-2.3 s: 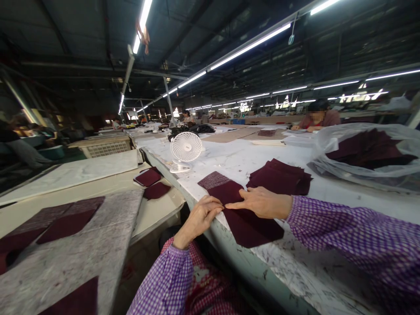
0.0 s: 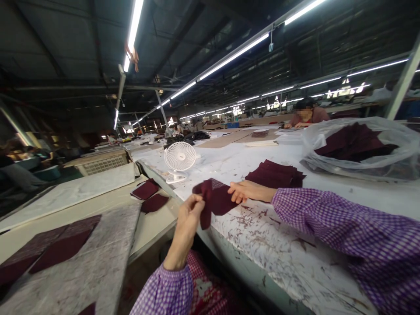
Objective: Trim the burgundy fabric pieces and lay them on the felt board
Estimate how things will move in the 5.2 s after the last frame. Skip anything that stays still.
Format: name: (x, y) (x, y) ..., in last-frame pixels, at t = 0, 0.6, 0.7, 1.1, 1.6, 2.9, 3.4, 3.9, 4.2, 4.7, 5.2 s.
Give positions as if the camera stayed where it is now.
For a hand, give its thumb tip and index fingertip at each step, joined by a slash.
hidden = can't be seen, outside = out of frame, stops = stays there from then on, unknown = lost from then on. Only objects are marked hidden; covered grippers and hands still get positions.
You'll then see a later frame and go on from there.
burgundy fabric piece: hidden (248, 228) (250, 229) (251, 230) (253, 231) (249, 229) (248, 232) (249, 232) (248, 232) (247, 227) (266, 187)
right hand: (230, 186)/(229, 196) (251, 209)/(239, 198) (253, 208)/(242, 198) (255, 198)/(251, 201) (253, 203)/(253, 206) (248, 203)/(235, 206) (243, 212)/(231, 213) (247, 211)/(230, 214) (246, 212)/(226, 215) (240, 213)/(233, 203) (266, 172)/(261, 170)

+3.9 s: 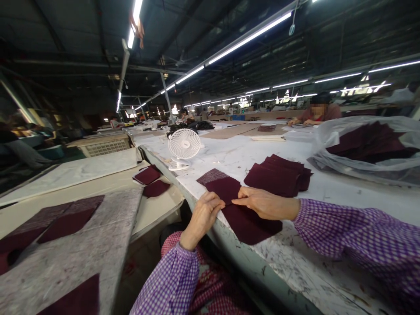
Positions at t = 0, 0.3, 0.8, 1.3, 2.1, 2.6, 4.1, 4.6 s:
burgundy fabric piece: (251, 223) (251, 224) (250, 219) (271, 181) (276, 174) stops
burgundy fabric piece: (220, 184) (220, 184) (220, 184) (222, 183) (201, 176) hidden (254, 224) (254, 225)
left hand: (224, 204)/(227, 207) (220, 204)/(223, 207) (215, 199)/(219, 198) (234, 202)/(231, 197) (197, 182)/(199, 183) unknown
right hand: (249, 204)/(232, 205) (249, 204)/(228, 205) (242, 205)/(235, 195) (272, 167)/(267, 164) (226, 188)/(222, 184) (226, 189)/(222, 185) (255, 192)/(251, 194) (252, 194)/(253, 198)

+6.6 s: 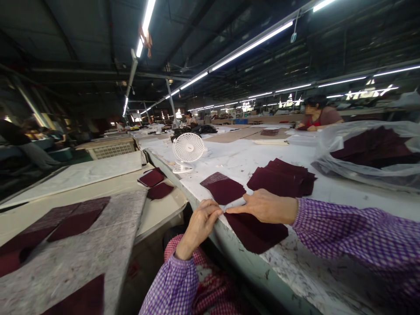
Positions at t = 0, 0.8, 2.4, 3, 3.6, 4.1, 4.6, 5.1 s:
burgundy fabric piece: (257, 231) (266, 195) (278, 179) stops
burgundy fabric piece: (223, 188) (223, 188) hidden (232, 204) (257, 225) (256, 226) (257, 228) (259, 228)
left hand: (222, 211)/(225, 215) (221, 201)/(222, 201) unknown
right hand: (248, 207)/(228, 206) (267, 181)/(261, 180) (226, 189)/(224, 191) (230, 192)/(223, 196) (263, 205)/(268, 206) (256, 195)/(251, 198) (255, 200)/(253, 202) (254, 202)/(245, 204)

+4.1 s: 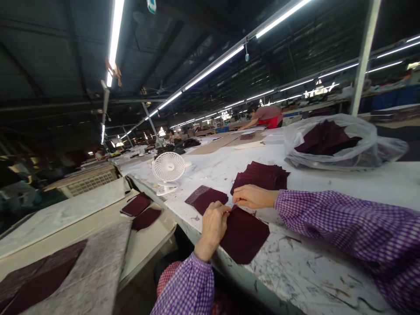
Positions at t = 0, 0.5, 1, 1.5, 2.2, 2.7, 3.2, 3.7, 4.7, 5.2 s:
burgundy fabric piece: (243, 234) (245, 236) (245, 236) (243, 238) (241, 240) (241, 240) (242, 238) (255, 186) (252, 181) (252, 181)
burgundy fabric piece: (205, 198) (205, 198) (205, 198) (205, 198) (205, 198) (205, 198) (205, 198) (205, 195) (177, 195) (176, 220)
left hand: (227, 212)/(233, 212) (229, 212)/(234, 216) (227, 213)/(232, 215) (217, 224)/(221, 226) (209, 227)/(215, 231) (210, 232)/(215, 231) (215, 219)/(213, 227) (214, 205)/(216, 207) (170, 201)/(172, 201) (166, 205)/(166, 208)
right hand: (239, 202)/(236, 205) (239, 207)/(238, 209) (237, 209)/(230, 214) (241, 215)/(225, 220) (239, 216)/(220, 222) (231, 217)/(216, 217) (235, 220)/(228, 217) (253, 172)/(251, 166) (207, 203)/(206, 200) (199, 196)/(200, 205)

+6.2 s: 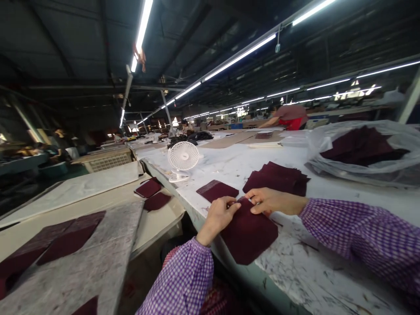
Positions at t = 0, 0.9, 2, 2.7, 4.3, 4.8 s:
burgundy fabric piece: (248, 233) (255, 233) (251, 233) (251, 231) (272, 180) (272, 180)
burgundy fabric piece: (217, 191) (217, 191) (217, 191) (217, 191) (174, 191) (221, 199)
left hand: (237, 202)/(239, 202) (240, 207)/(247, 210) (224, 214)/(229, 217) (222, 205)/(222, 200) (167, 188)/(168, 189) (214, 214)/(218, 213)
right hand: (253, 212)/(244, 202) (254, 205)/(254, 207) (258, 209)/(239, 212) (245, 212)/(243, 210) (213, 191)/(211, 195) (217, 187)/(215, 201)

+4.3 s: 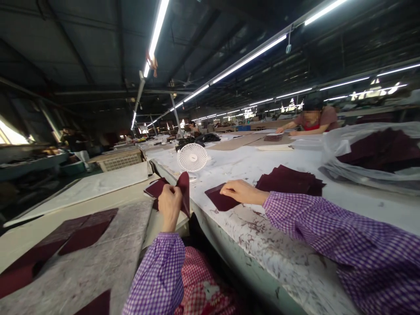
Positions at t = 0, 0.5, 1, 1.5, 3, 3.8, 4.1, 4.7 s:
burgundy fabric piece: (183, 192) (231, 202) (257, 233) (268, 233) (256, 236) stops
left hand: (177, 189)/(178, 190) (223, 217)/(228, 216) (233, 195)/(239, 206) (246, 206)/(253, 201) (245, 211)/(250, 211) (243, 210)/(253, 212) (244, 210)/(253, 212) (228, 213)/(233, 218)
right hand: (222, 194)/(219, 197) (227, 190)/(224, 204) (262, 221)/(254, 219) (263, 202)/(263, 204) (261, 206)/(260, 208) (261, 210)/(261, 214) (262, 203)/(257, 207) (261, 213)/(249, 217)

